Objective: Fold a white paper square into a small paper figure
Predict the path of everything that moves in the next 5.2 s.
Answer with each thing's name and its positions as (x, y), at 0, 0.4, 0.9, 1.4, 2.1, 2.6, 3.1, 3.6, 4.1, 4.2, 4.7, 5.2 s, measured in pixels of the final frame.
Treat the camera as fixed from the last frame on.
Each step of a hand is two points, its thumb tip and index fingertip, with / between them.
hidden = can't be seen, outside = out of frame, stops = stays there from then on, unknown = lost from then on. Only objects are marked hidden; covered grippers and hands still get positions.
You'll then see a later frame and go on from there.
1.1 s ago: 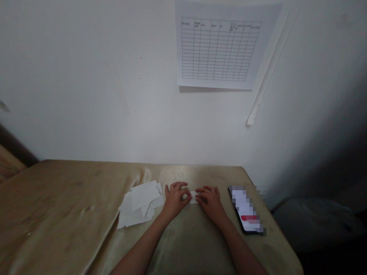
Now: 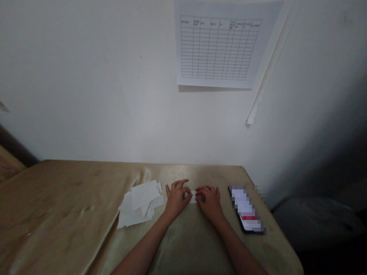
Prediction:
left hand: (190, 196)/(191, 196) (189, 196)/(190, 197) (189, 197)/(190, 197) (190, 199)/(190, 196) (188, 197)/(191, 193) (188, 197)/(190, 194) (189, 196)/(191, 193) (193, 203)/(191, 193) (192, 202)/(190, 193) (190, 200)/(190, 193) (187, 193)/(189, 193) (187, 194)/(190, 192)

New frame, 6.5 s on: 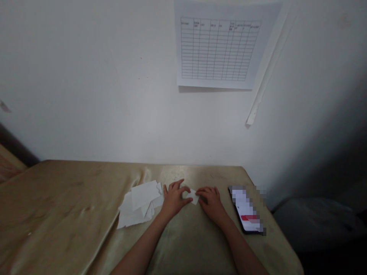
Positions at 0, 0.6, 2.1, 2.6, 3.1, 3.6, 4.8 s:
left hand: (191, 201)/(190, 193) (188, 193)/(190, 191) (193, 205)/(189, 192) (189, 198)/(188, 196) (190, 199)/(193, 192) (191, 197)/(190, 197) (193, 200)/(196, 194)

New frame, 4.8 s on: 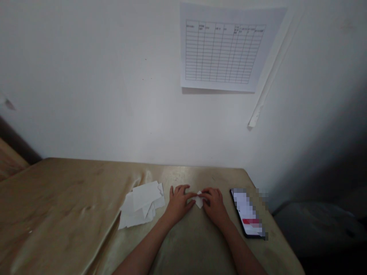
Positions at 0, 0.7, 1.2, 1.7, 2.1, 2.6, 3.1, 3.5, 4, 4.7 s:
left hand: (193, 202)/(197, 196) (198, 207)/(196, 195) (195, 204)/(199, 193) (194, 206)/(198, 194) (195, 209)/(197, 195) (194, 210)/(197, 195) (193, 210)/(197, 196) (193, 210)/(197, 195) (193, 210)/(198, 197) (196, 207)/(196, 200)

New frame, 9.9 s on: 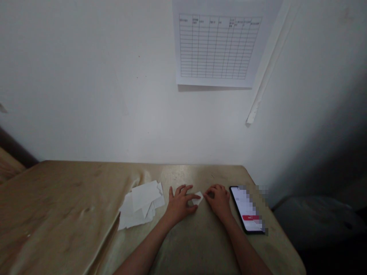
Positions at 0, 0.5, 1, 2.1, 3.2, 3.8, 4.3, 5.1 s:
right hand: (206, 193)/(206, 195) (205, 194)/(206, 194) (202, 199)/(205, 192) (201, 204)/(204, 192) (205, 194)/(205, 191) (202, 206)/(204, 191) (202, 202)/(203, 191) (205, 196)/(204, 191)

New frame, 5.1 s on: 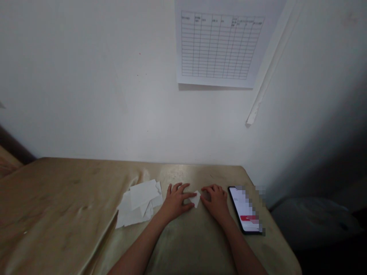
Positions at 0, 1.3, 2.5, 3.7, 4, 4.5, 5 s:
left hand: (192, 207)/(196, 195) (192, 207)/(192, 198) (190, 199)/(191, 198) stops
right hand: (203, 196)/(203, 191) (199, 203)/(195, 198) (198, 201)/(197, 203) (200, 201)/(199, 202) (199, 198)/(198, 200) stops

